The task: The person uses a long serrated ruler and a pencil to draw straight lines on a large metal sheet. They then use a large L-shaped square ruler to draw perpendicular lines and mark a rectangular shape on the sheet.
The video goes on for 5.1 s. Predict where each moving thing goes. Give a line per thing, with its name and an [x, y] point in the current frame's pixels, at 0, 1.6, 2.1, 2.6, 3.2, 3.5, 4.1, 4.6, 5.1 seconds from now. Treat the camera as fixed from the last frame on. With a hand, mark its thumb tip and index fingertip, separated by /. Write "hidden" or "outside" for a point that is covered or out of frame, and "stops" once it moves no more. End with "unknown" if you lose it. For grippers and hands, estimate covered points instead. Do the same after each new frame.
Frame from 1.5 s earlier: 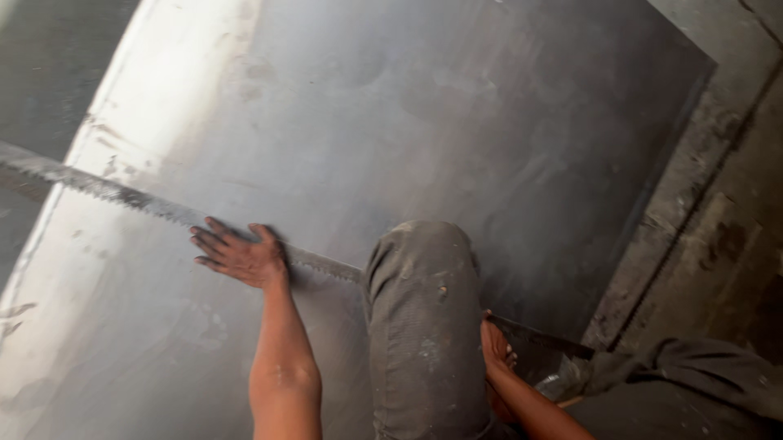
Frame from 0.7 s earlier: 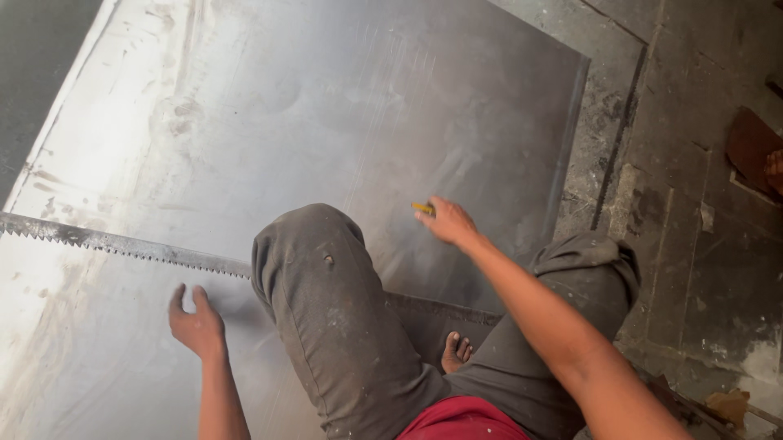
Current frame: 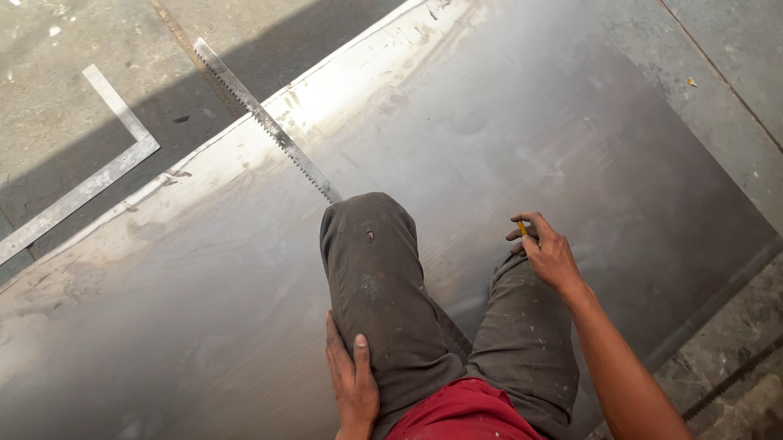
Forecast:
L-shaped metal square ruler: [86, 192] hidden hidden [244, 74] outside [511, 6] [483, 5] [480, 15] [480, 10]
short yellow pencil: [522, 229] hidden hidden hidden hidden [548, 54] [545, 54] [549, 54] hidden
right hand: [528, 238]/[513, 220] [453, 109]/[467, 91] [444, 126]/[459, 107] [441, 130]/[457, 108] [513, 63]/[513, 74] [530, 51]/[549, 40] [529, 55]/[538, 33] [533, 55]/[544, 32] [528, 49]/[541, 19]

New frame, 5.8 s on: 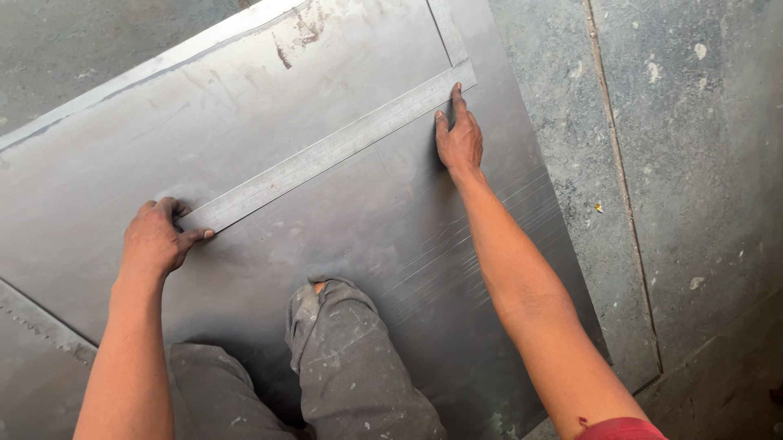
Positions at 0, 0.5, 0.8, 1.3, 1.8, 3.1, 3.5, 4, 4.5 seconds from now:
L-shaped metal square ruler: [343, 144] [347, 138] [340, 145] [377, 120] [370, 120] [66, 394] [228, 340] [424, 396] [486, 323]
left hand: [216, 231]/[184, 209] [219, 231]/[189, 209] [219, 231]/[190, 206] [242, 220]/[219, 197] [250, 224]/[220, 202] outside outside outside [422, 360]/[415, 341]
right hand: [437, 111]/[460, 78] [440, 109]/[459, 75] [446, 118]/[478, 86] [451, 169]/[470, 158] [454, 167]/[470, 155] [490, 274]/[510, 264] [499, 269]/[519, 261] [530, 312]/[556, 303] [545, 332]/[559, 322]

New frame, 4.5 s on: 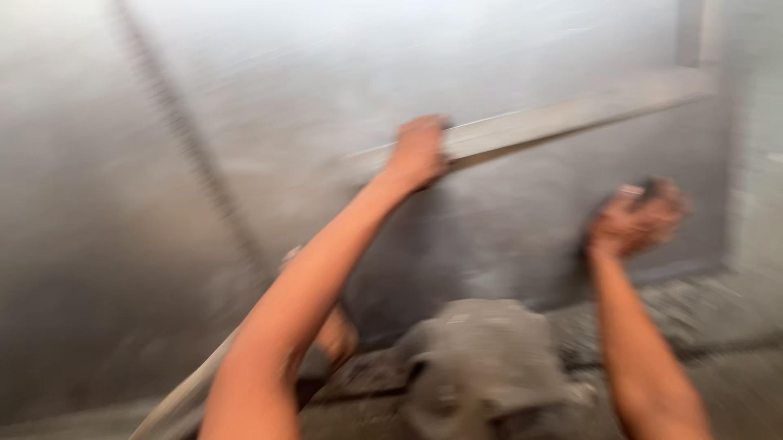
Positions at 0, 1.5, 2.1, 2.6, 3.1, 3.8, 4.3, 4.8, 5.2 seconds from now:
L-shaped metal square ruler: [551, 120] [552, 121] [545, 129] [561, 122] [546, 131] [567, 119] stops
short yellow pencil: hidden hidden hidden hidden hidden hidden [546, 173] [521, 218] [653, 100]
left hand: [446, 158]/[445, 124] [464, 134]/[458, 128] [413, 184]/[402, 148] [423, 135]/[418, 132] [411, 187]/[405, 150] [429, 134]/[422, 132] [449, 149]/[432, 133] [445, 144]/[432, 131] [438, 144]/[434, 138]
right hand: [632, 189]/[659, 183] [645, 112]/[699, 88] [632, 110]/[676, 87] [645, 111]/[685, 86] [643, 114]/[684, 93] [651, 103]/[692, 83] [548, 177]/[545, 170] [529, 217]/[531, 206] [658, 104]/[676, 88]

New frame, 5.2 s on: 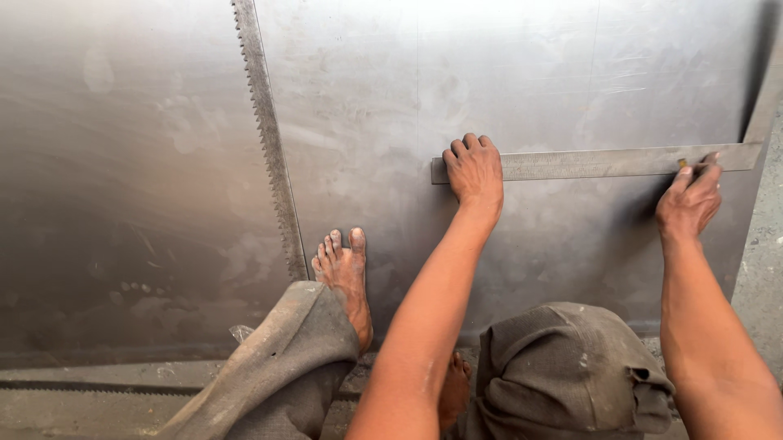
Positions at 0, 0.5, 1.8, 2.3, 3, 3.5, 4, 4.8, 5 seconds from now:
L-shaped metal square ruler: [606, 163] [603, 181] [609, 185] [613, 186] [608, 183] [605, 183] [600, 186] [413, 183] [420, 182]
short yellow pencil: [683, 164] [673, 195] [672, 193] [678, 193] [608, 210] [561, 222] [551, 221] stops
left hand: [480, 159]/[477, 153] [480, 164]/[476, 161] [474, 174]/[472, 168] [482, 175]/[475, 163] [479, 170]/[475, 162] [474, 168]/[472, 162] [467, 169]/[465, 163] [333, 205]/[317, 168] [339, 201]/[324, 169]
right hand: [689, 168]/[705, 158] [675, 197]/[697, 183] [673, 198]/[707, 184] [677, 196]/[713, 180] [584, 224]/[583, 219] [564, 228]/[565, 224] [555, 226]/[559, 221] stops

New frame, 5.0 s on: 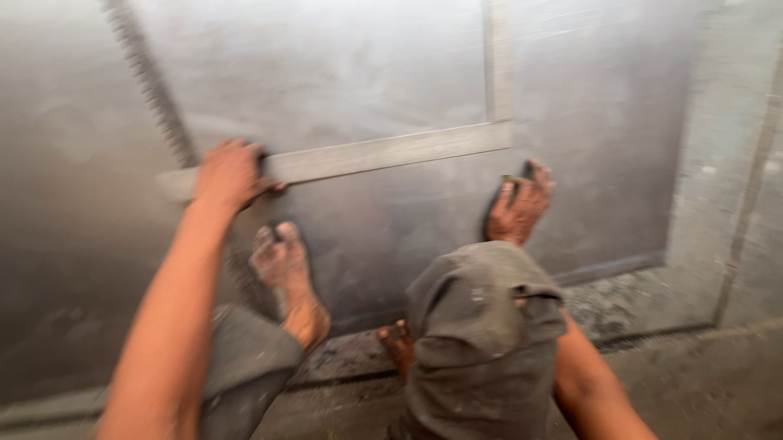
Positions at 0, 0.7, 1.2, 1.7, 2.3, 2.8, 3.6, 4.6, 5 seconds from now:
L-shaped metal square ruler: [367, 155] [380, 155] [366, 158] [376, 153] outside outside outside outside outside
short yellow pencil: [507, 180] [512, 182] [508, 179] [508, 178] outside outside outside outside hidden
left hand: [283, 188]/[261, 156] [289, 191]/[267, 157] [286, 194]/[260, 167] [292, 183]/[272, 149] outside outside outside outside outside
right hand: [510, 183]/[512, 180] [513, 186]/[517, 181] [511, 184]/[515, 180] [509, 182]/[514, 180] outside outside outside outside [515, 131]/[511, 119]

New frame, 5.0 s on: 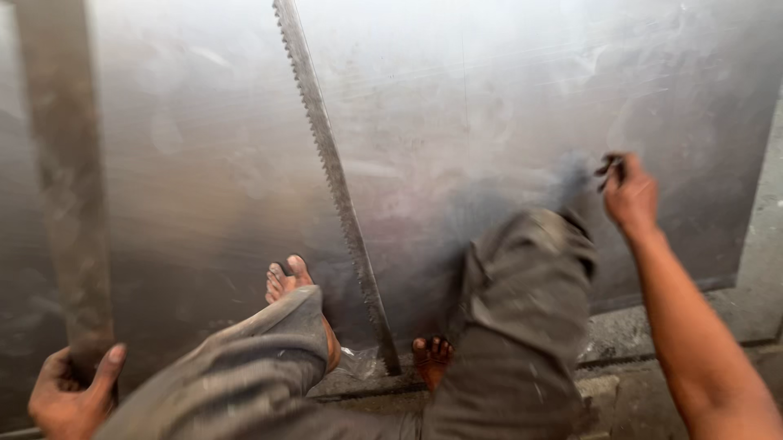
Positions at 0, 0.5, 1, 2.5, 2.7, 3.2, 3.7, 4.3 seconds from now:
L-shaped metal square ruler: [64, 134] [256, 200] [245, 209] [298, 202] [354, 216] [344, 212] [358, 212] [360, 214]
short yellow pencil: hidden hidden hidden hidden hidden [484, 167] [506, 166] [521, 169]
left hand: [116, 346]/[90, 357] [219, 305]/[189, 309] [233, 293]/[201, 297] [217, 273]/[177, 259] [289, 248]/[263, 226] [292, 234]/[269, 213] [309, 237]/[285, 211] [320, 240]/[300, 211]
right hand: [612, 164]/[608, 154] [534, 207]/[574, 136] [534, 205]/[577, 135] [465, 88]/[469, 87] [468, 158]/[479, 149] [457, 184]/[474, 159] [480, 178]/[498, 164] [497, 179]/[511, 167]

